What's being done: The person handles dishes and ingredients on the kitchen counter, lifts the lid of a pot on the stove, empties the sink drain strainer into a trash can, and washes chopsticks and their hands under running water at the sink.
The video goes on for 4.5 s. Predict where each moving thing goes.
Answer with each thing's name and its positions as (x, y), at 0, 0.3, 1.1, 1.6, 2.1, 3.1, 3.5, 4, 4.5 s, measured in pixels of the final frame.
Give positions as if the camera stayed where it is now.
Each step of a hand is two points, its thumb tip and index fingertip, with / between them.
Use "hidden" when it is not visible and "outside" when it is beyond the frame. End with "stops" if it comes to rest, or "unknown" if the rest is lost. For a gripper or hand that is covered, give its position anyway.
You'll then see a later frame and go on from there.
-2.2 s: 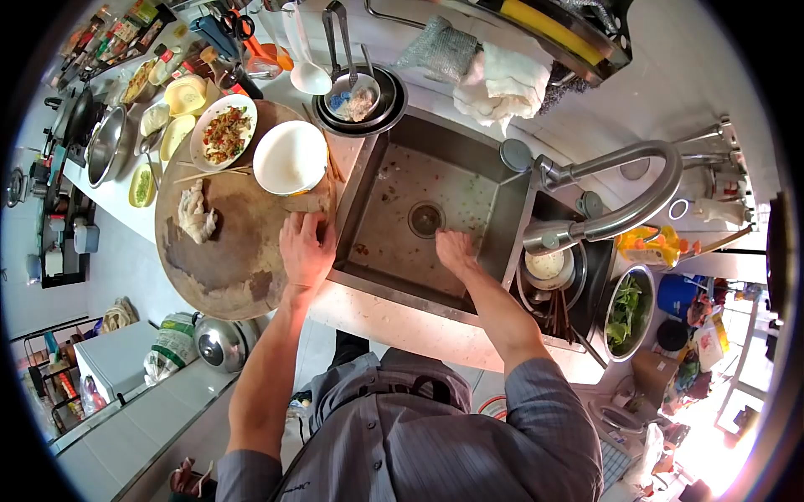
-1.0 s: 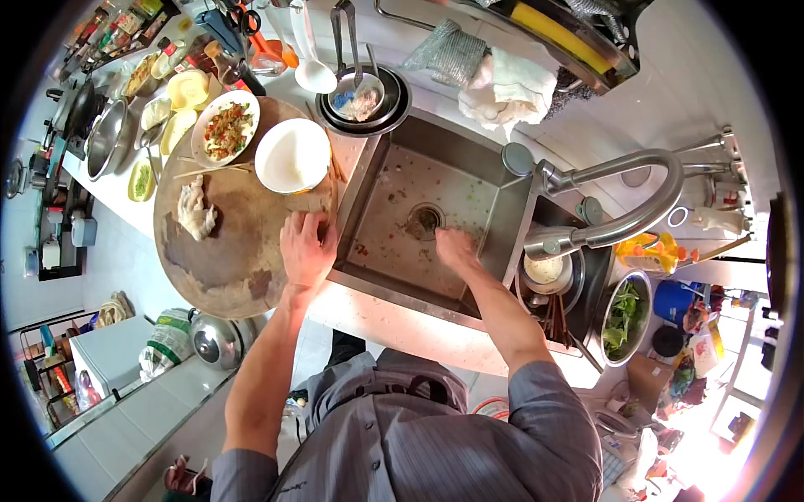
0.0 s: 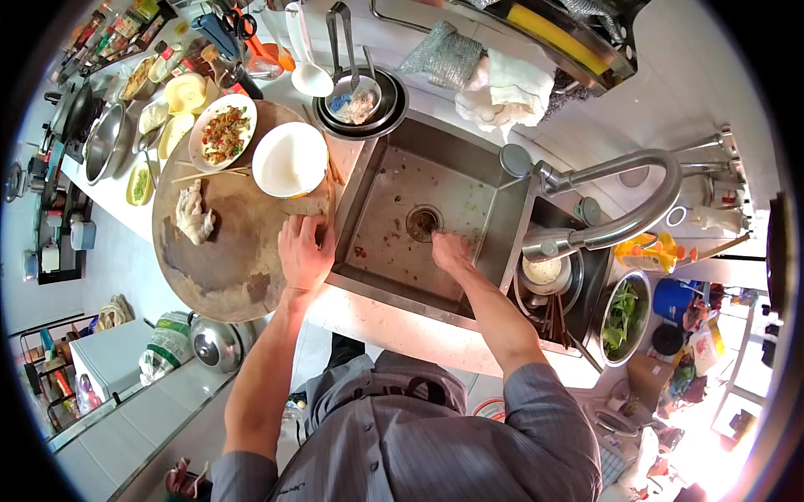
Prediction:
metal spoon: (430, 230) (429, 230) (429, 232) (396, 241) (432, 244) (408, 237) (408, 225) (419, 214) (399, 180)
right hand: (438, 239)/(438, 239) (439, 239)/(440, 240) (440, 245)/(440, 247) (420, 257)/(417, 252) (442, 259)/(437, 255) (412, 263)/(409, 260) (412, 245)/(411, 245) (436, 232)/(433, 218) (419, 201)/(416, 185)

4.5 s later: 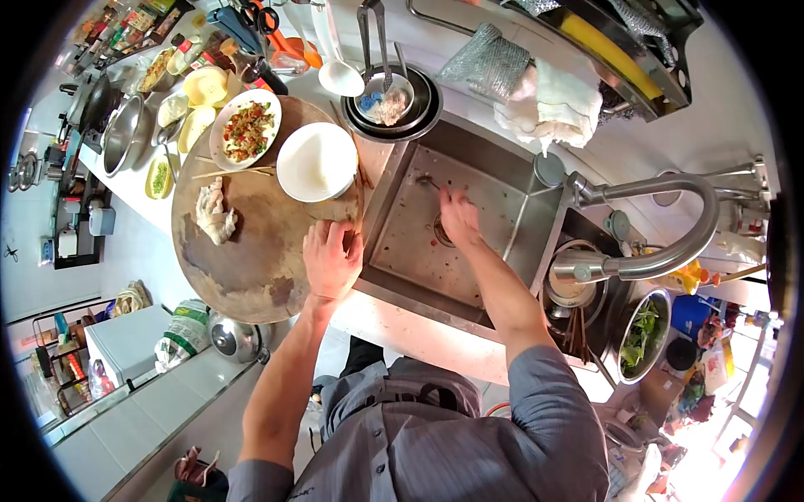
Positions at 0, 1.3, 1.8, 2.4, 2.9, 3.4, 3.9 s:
metal spoon: (430, 183) (451, 221) (462, 222) (515, 222) (482, 227) (509, 259) (464, 245)
right hand: (449, 206)/(446, 188) (468, 231)/(462, 211) (477, 232)/(475, 215) (508, 227)/(512, 220) (486, 247)/(492, 243) (495, 270)/(497, 270) (468, 269)/(474, 258)

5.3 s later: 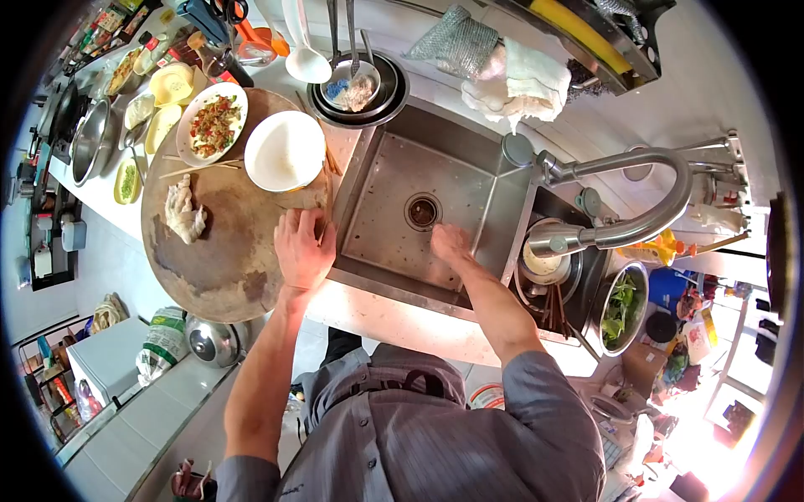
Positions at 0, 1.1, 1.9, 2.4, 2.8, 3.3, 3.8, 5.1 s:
metal spoon: (431, 222) (417, 186) (396, 77) (390, 100) stops
metal sink drain strainer: (422, 211) (422, 211) (422, 211) (422, 211) (422, 211) (424, 209) (424, 211) (261, 454)
left hand: (327, 224)/(321, 217) (329, 226)/(320, 217) (329, 227)/(316, 218) (328, 225)/(319, 216) (329, 224)/(321, 217) (334, 224)/(324, 217) (331, 224)/(321, 219) (342, 435)/(348, 434)
right hand: (438, 233)/(438, 230) (421, 210)/(419, 215) (396, 109)/(408, 105) (423, 186)/(425, 179) (413, 238)/(415, 230) (411, 227)/(421, 227) (425, 226)/(429, 228) (270, 452)/(265, 450)

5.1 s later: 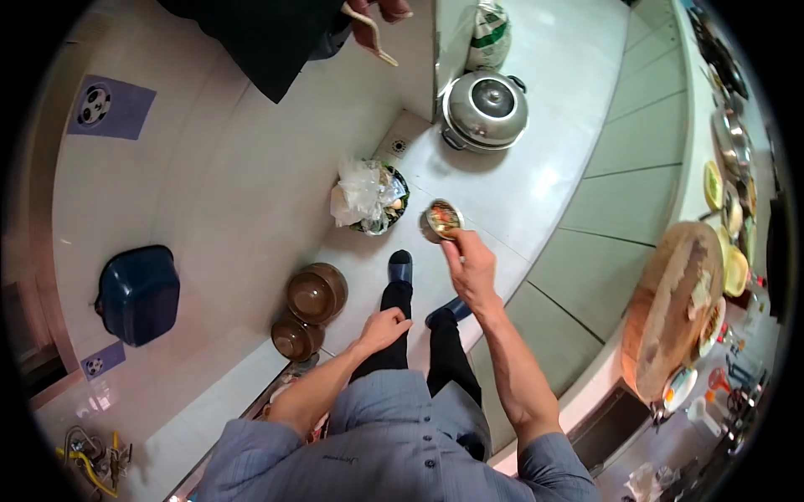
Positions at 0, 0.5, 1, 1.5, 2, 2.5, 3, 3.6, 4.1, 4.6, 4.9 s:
metal sink drain strainer: (441, 220) (354, 186) (365, 197) (363, 207) (424, 222) (615, 414) (581, 434) (590, 424) (587, 415) (594, 434) (594, 434)
left hand: (410, 322)/(401, 323) (365, 283)/(360, 284) (380, 277)/(377, 275) (381, 280)/(378, 278) (402, 300)/(399, 295) (452, 291)/(449, 281) (524, 381)/(521, 371) (569, 449)/(570, 445) (581, 433)/(584, 430) (575, 453)/(577, 451) (566, 471)/(566, 467)
right hand: (445, 243)/(450, 235) (360, 190)/(356, 198) (373, 197)/(370, 207) (370, 206)/(371, 217) (425, 246)/(430, 239) (591, 421)/(599, 421) (574, 435)/(572, 434) (569, 439)/(572, 437) (575, 402)/(586, 406) (561, 501)/outside outside

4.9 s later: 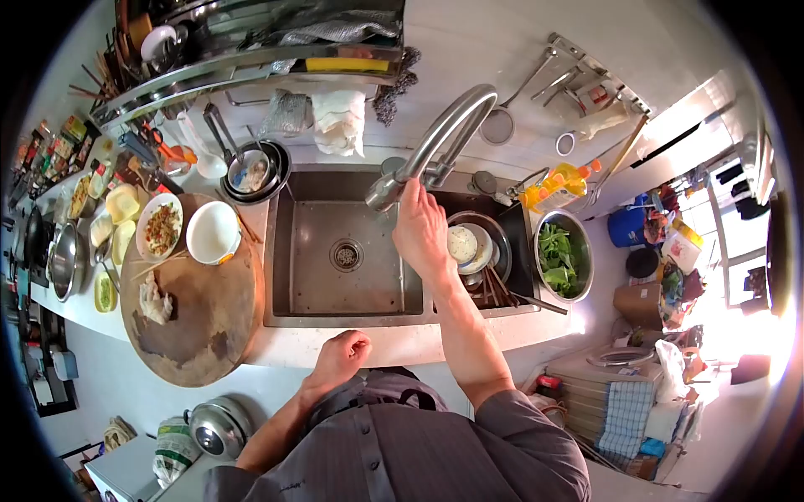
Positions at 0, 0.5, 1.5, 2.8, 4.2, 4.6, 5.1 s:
steel gooseneck faucet: (440, 128) (447, 135) (445, 134) (452, 130) (435, 135) (424, 144) (426, 146)
left hand: (368, 346)/(366, 343) (360, 343)/(357, 340) (364, 230)/(372, 228) (334, 293)/(330, 292) (333, 285)/(327, 290) (275, 293)/(286, 296) (288, 291)/(293, 294)
right hand: (409, 210)/(414, 183) (417, 182)/(421, 185) (377, 216)/(373, 217) (392, 186)/(401, 166) (355, 178)/(369, 163) (354, 195)/(363, 192) (372, 208)/(380, 203)

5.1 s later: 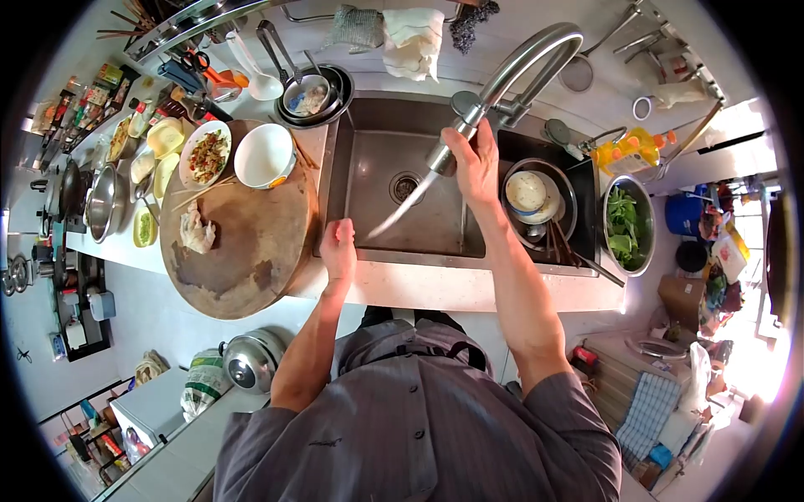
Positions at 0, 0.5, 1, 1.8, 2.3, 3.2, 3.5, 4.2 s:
steel gooseneck faucet: (510, 75) (525, 72) (533, 64) (524, 53) (525, 62) stops
round metal sink stopper: (464, 103) (464, 103) (464, 103) (464, 103) (464, 103) (464, 103) (461, 101) (420, 191)
left hand: (343, 220)/(348, 224) (404, 254)/(387, 246) (430, 193)/(440, 208) (426, 154)/(436, 161) (382, 207)/(382, 211) (404, 221)/(401, 225) (408, 228)/(403, 227) (403, 233)/(402, 233)
right hand: (451, 131)/(458, 128) (474, 145)/(488, 134) (450, 122)/(457, 114) (484, 127)/(487, 112) (485, 108)/(485, 106) (475, 77)/(481, 89) (465, 115)/(463, 90) (422, 181)/(423, 177)

